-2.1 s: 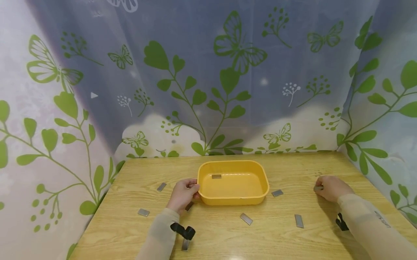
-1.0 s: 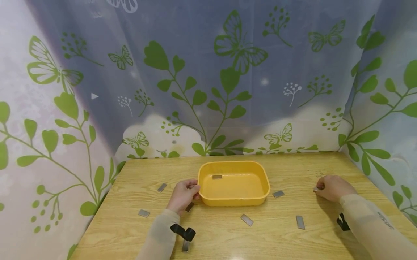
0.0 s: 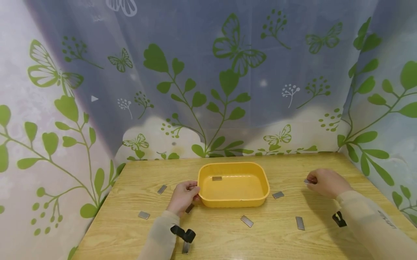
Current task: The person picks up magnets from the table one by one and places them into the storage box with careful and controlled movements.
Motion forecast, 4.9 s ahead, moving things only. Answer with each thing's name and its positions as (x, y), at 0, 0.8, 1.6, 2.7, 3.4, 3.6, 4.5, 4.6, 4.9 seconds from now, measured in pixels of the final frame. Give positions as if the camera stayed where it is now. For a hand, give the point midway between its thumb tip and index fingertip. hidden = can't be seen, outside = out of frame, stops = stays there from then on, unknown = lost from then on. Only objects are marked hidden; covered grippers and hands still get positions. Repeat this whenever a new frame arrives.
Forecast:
small flat silver magnet: (308, 181) (290, 172) (274, 170) (245, 169) (231, 169) (230, 170) (229, 175) (229, 175) (229, 178)
right hand: (302, 182) (284, 172) (270, 171) (242, 169) (230, 168) (229, 169) (230, 173) stops

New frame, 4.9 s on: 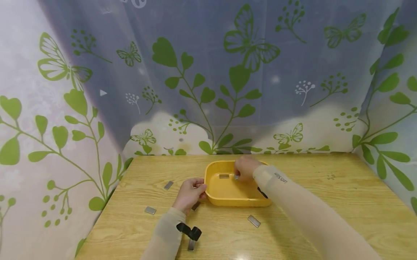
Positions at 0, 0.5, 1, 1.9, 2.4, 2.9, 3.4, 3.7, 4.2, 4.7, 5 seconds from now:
right hand: (239, 172) (239, 175) (240, 178) (233, 174) (233, 174) (234, 170) (235, 165) (249, 160) (284, 170) (294, 185) (291, 187)

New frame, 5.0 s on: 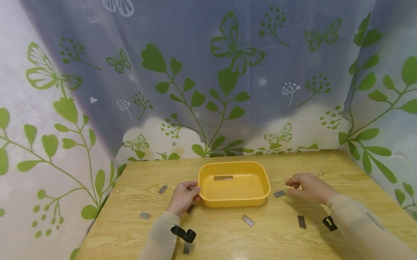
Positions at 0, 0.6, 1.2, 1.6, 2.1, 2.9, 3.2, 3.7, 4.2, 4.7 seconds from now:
small flat silver magnet: (279, 194) (278, 194) (277, 193) (285, 192) (296, 190) (308, 189) stops
right hand: (282, 186) (276, 190) (274, 190) (280, 191) (291, 189) (304, 186) (306, 185) (305, 187) stops

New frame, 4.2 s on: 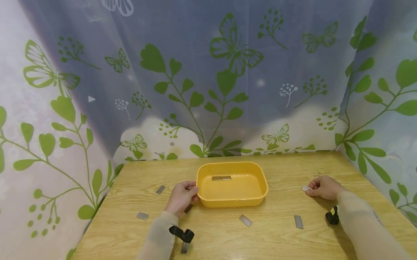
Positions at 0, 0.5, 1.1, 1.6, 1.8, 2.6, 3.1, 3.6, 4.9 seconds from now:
small flat silver magnet: (306, 188) (306, 188) (307, 187) (308, 188) (307, 189) (308, 187) (307, 188) (304, 189) (289, 179)
right hand: (303, 189) (302, 189) (303, 188) (302, 186) (302, 186) (300, 187) (299, 187) (299, 187) (283, 179)

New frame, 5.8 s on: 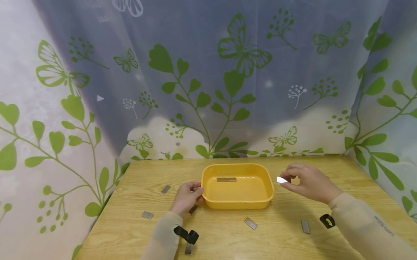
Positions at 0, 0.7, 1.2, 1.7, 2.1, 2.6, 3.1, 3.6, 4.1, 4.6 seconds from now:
small flat silver magnet: (282, 180) (267, 179) (257, 177) (246, 175) (235, 175) (220, 178) (217, 183) (216, 185) (215, 187) (215, 190)
right hand: (277, 180) (263, 179) (253, 177) (243, 175) (233, 175) (223, 177) (218, 182) (218, 182) (216, 184) (216, 187)

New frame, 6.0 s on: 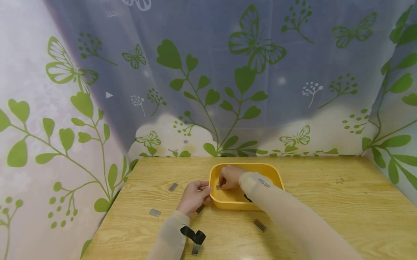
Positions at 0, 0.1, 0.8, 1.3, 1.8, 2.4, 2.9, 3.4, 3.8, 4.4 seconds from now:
right hand: (221, 185) (221, 185) (222, 182) (224, 173) (243, 173) (292, 184) (316, 199) (311, 211) (309, 218) (310, 225)

